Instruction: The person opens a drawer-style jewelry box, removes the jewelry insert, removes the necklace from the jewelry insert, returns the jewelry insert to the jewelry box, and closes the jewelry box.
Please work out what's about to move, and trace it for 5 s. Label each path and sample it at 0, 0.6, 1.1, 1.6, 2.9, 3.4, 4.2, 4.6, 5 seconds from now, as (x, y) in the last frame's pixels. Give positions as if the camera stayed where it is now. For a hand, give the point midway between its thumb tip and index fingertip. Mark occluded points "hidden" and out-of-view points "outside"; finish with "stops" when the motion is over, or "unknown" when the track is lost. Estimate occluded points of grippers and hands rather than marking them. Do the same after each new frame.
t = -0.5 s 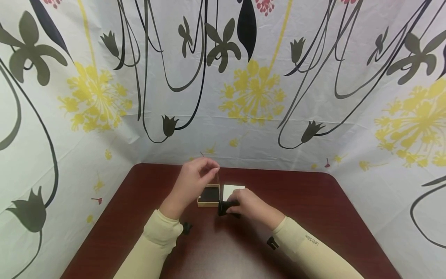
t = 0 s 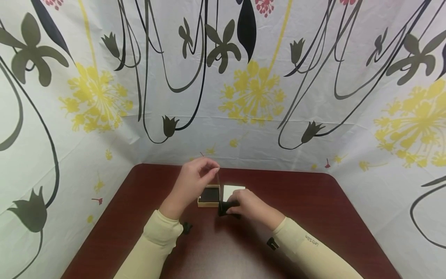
thin chain necklace with pendant: (219, 181) (218, 181) (218, 181) (217, 180) (215, 179) (215, 178) (213, 177) (209, 176) (186, 189)
black jewelry insert: (227, 208) (228, 208) (228, 209) (230, 207) (232, 205) (233, 205) stops
left hand: (222, 170) (222, 169) (221, 168) (218, 167) (213, 165) (211, 164) (208, 161) stops
right hand: (231, 211) (231, 211) (232, 211) (233, 211) (236, 210) (236, 210) (239, 210) stops

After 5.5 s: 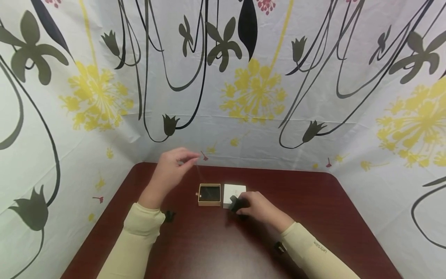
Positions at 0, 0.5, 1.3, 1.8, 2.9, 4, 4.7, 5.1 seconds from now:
thin chain necklace with pendant: (200, 174) (185, 176) (173, 171) (175, 169) (162, 166) (165, 166) stops
left hand: (203, 159) (190, 153) (177, 146) (173, 143) (162, 142) (163, 146) (165, 149) (165, 151)

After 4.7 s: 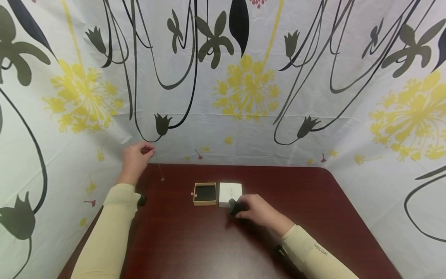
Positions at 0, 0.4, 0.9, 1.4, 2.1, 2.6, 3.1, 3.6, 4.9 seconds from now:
thin chain necklace with pendant: (160, 168) (160, 169) (160, 170) (160, 172) (161, 172) (162, 174) (162, 176) stops
left hand: (157, 149) (158, 151) (159, 155) (160, 158) (161, 160) (162, 163) (163, 167) (163, 171) (166, 175)

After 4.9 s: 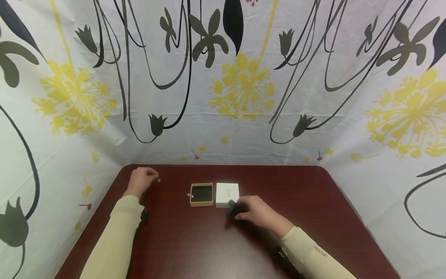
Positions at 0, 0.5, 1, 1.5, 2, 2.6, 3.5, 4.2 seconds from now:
black jewelry insert: (236, 208) (237, 208) (237, 207) (236, 208) (232, 206) (227, 201) (212, 196) (203, 189)
right hand: (239, 214) (240, 215) (240, 214) (239, 215) (236, 211) (233, 200) (216, 193) (208, 188)

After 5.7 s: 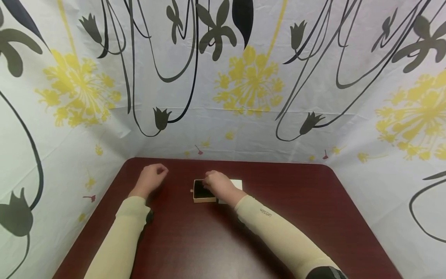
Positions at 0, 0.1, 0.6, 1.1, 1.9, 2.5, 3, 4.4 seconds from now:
left hand: (171, 171) (171, 171) (172, 172) (171, 172) (176, 172) (182, 178) (185, 179) (197, 190)
right hand: (208, 187) (209, 187) (209, 190) (209, 194) (208, 190) (220, 190) (228, 193) (229, 195)

